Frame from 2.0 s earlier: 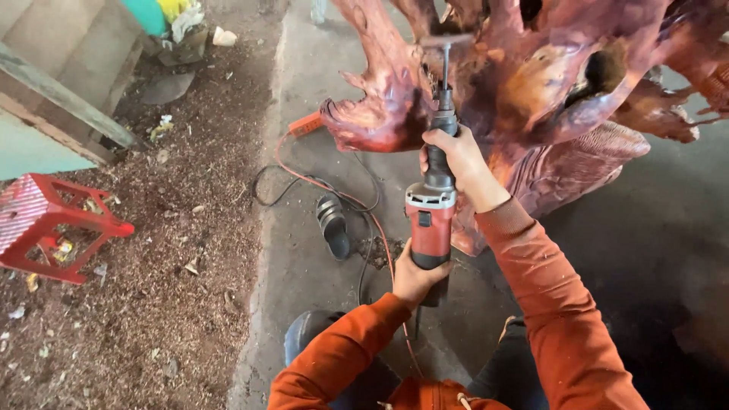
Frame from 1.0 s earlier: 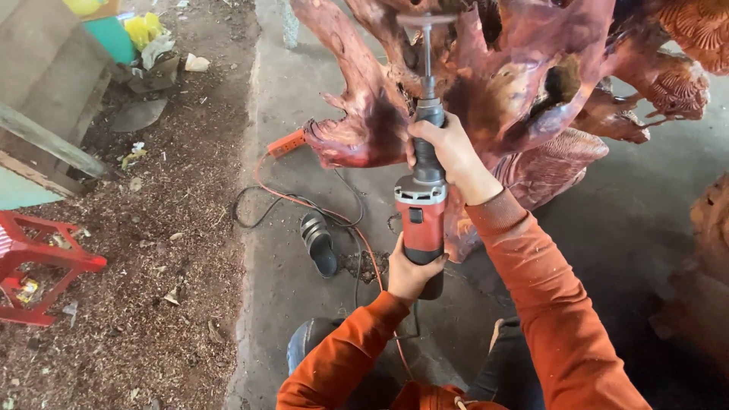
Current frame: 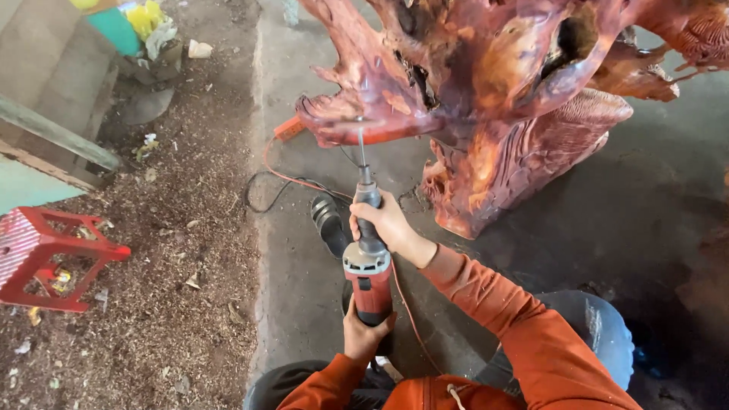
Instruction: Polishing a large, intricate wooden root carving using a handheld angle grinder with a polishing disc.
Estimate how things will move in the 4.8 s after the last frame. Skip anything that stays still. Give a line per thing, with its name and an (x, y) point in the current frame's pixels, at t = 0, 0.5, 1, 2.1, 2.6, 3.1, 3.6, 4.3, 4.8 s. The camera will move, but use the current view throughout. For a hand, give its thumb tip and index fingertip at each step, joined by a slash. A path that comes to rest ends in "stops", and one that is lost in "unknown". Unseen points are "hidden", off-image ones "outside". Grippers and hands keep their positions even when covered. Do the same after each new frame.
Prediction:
red and black grinder with polishing disc: (367, 261) (354, 264) (360, 267) (345, 226) (343, 195) (341, 200) (333, 209) (337, 208) (325, 223)
left hand: (394, 317)/(371, 289) (401, 308)/(379, 288) (403, 310)/(381, 291) (309, 285)/(291, 252) (307, 260)/(282, 233) (305, 275)/(282, 255) (308, 284)/(290, 265) (312, 282)/(290, 261) (296, 308)/(277, 280)
right hand: (356, 209)/(359, 207) (326, 220)/(319, 206) (334, 227)/(326, 212) (382, 191)/(384, 197) (370, 164)/(371, 171) (374, 160)/(371, 165) (363, 167)/(364, 172) (364, 167)/(364, 171) (354, 177)/(355, 181)

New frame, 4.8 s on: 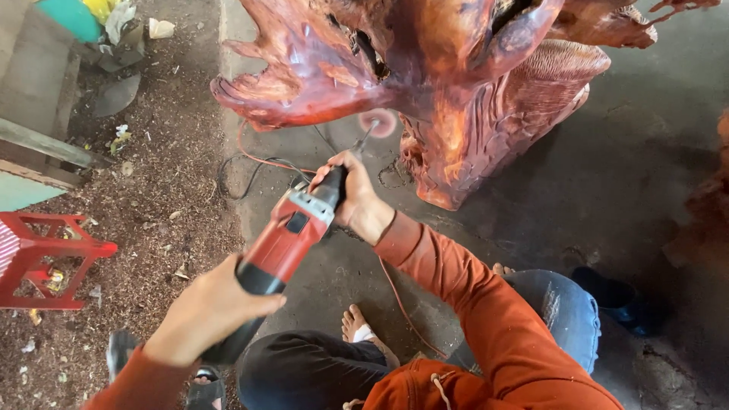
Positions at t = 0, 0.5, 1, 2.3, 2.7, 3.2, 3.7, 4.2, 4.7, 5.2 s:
red and black grinder with polishing disc: (304, 213) (314, 212) (393, 252) (468, 225) (463, 204) (474, 227) (475, 231) (474, 240) (470, 236) (467, 238)
left hand: (276, 306)/(257, 277) (289, 309)/(259, 266) (416, 312)/(389, 290) (516, 264)/(498, 262) (505, 246)/(487, 240) (518, 268)/(499, 263) (518, 272)/(499, 264) (519, 281)/(499, 271) (514, 276)/(495, 268) (508, 275)/(493, 274)
right hand: (334, 160)/(335, 165) (349, 146)/(347, 151) (385, 199)/(388, 202) (437, 185)/(444, 189) (436, 161)/(443, 165) (446, 185)/(454, 187) (448, 191)/(454, 191) (448, 199)/(452, 201) (444, 195)/(448, 198) (444, 201)/(448, 203)

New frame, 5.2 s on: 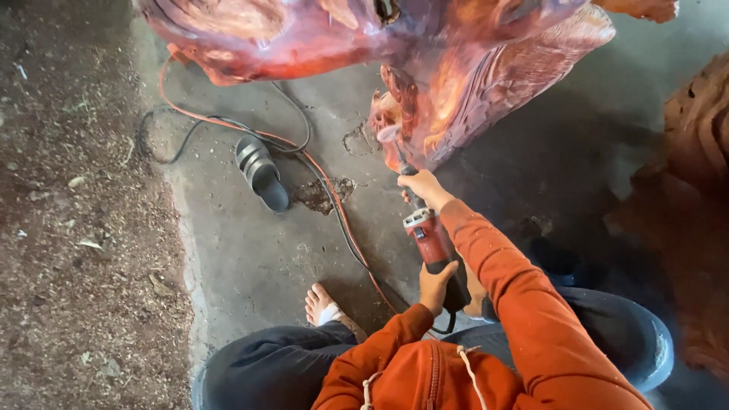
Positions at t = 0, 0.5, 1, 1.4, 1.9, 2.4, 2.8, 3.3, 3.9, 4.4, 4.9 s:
red and black grinder with polishing disc: (420, 221) (418, 229) (414, 228) (408, 214) (403, 232) (397, 229) (400, 245) (376, 247) (378, 227) (393, 215) (401, 202)
left hand: (462, 261)/(445, 258) (456, 269)/(441, 266) (450, 267)/(435, 266) (436, 256)/(421, 254) (435, 268)/(423, 270) (424, 265)/(412, 270) (434, 282)/(419, 284) (368, 298)/(345, 279) (358, 274)/(331, 252) (357, 266)/(354, 241) (375, 261)/(352, 231)
right hand: (397, 182)/(401, 182) (398, 192)/(402, 192) (394, 192)/(400, 191) (393, 176)/(398, 177) (388, 199)/(393, 199) (382, 198)/(388, 199) (382, 208)/(387, 210) (394, 202)/(392, 214) (403, 197)/(397, 207) (423, 187)/(415, 194) (433, 167)/(426, 179)

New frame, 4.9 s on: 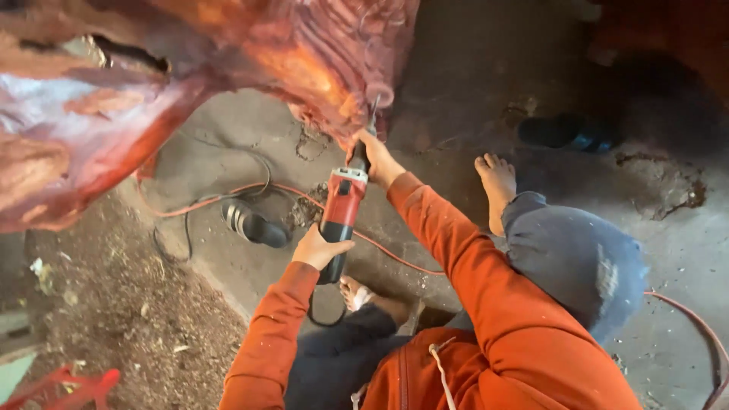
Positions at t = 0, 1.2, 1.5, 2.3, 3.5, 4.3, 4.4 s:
red and black grinder with polishing disc: (347, 180) (358, 181) (367, 181) (348, 183) (320, 190) (343, 170) (345, 168)
left hand: (356, 244)/(329, 229) (365, 253)/(344, 231) (374, 245)/(351, 228) (359, 253)/(334, 234) (336, 269)/(305, 242) (357, 247)/(332, 226) (362, 245)/(333, 223)
right hand: (354, 132)/(354, 147) (362, 148)/(365, 145) (368, 158)/(369, 159) (347, 152)/(351, 144) (317, 150)/(326, 139) (342, 133)/(347, 127) (343, 130)/(349, 123)

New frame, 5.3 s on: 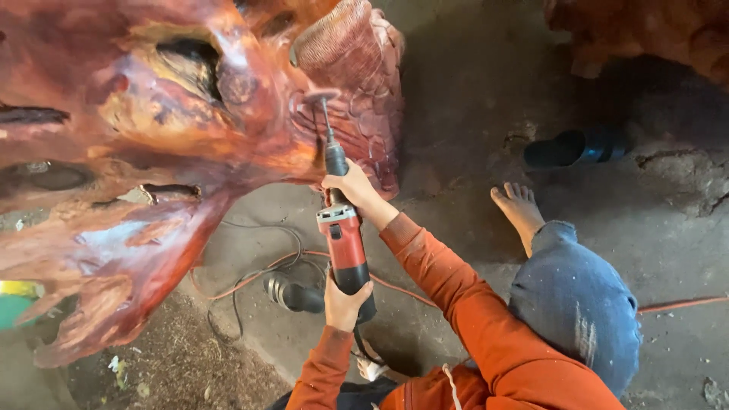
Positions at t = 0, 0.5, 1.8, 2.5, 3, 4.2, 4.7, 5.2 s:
red and black grinder with polishing disc: (338, 219) (337, 217) (342, 221) (389, 216) (378, 220) (384, 196) (391, 194) (383, 203)
left hand: (377, 281)/(346, 266) (368, 283)/(342, 267) (361, 291)/(344, 273) (402, 271)/(383, 261) (404, 275)/(387, 262) (398, 261)/(381, 246) (404, 256)/(387, 244) (398, 270)/(378, 254)
right hand: (325, 182)/(330, 170) (326, 183)/(333, 173) (337, 186)/(341, 183) (385, 195)/(386, 196) (388, 193)/(390, 194) (380, 167)/(387, 164) (388, 167)/(393, 164) (377, 172)/(385, 168)

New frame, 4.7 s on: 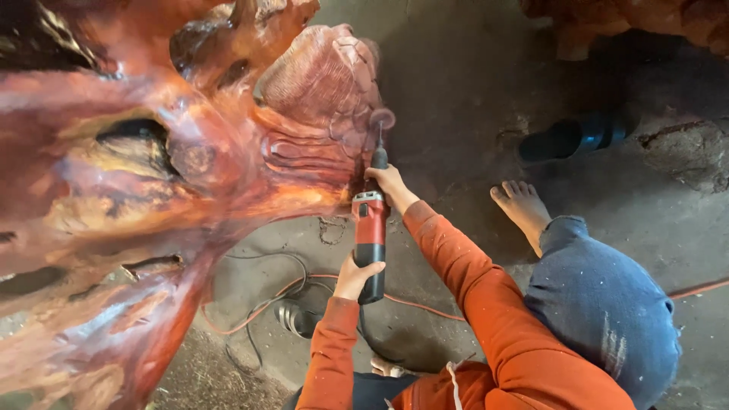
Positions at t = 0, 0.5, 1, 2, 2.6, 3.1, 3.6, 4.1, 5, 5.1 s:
red and black grinder with polishing disc: (369, 203) (360, 213) (317, 231) (295, 267) (294, 293) (308, 306) (278, 304) (288, 267) (222, 264) (216, 266)
left hand: (389, 262)/(372, 252) (384, 278)/(363, 265) (360, 284)/(333, 272) (345, 328)/(314, 315) (347, 350)/(316, 336) (356, 360)/(321, 341) (349, 336)/(303, 322) (372, 302)/(335, 289) (299, 335)/(253, 320) (305, 328)/(264, 315)
right hand: (362, 176)/(367, 172) (349, 184)/(358, 178) (287, 199)/(299, 184) (264, 234)/(273, 218) (268, 257)/(270, 238) (285, 275)/(283, 252) (228, 290)/(226, 255) (221, 251)/(216, 217) (176, 218)/(175, 191) (158, 222)/(158, 197)

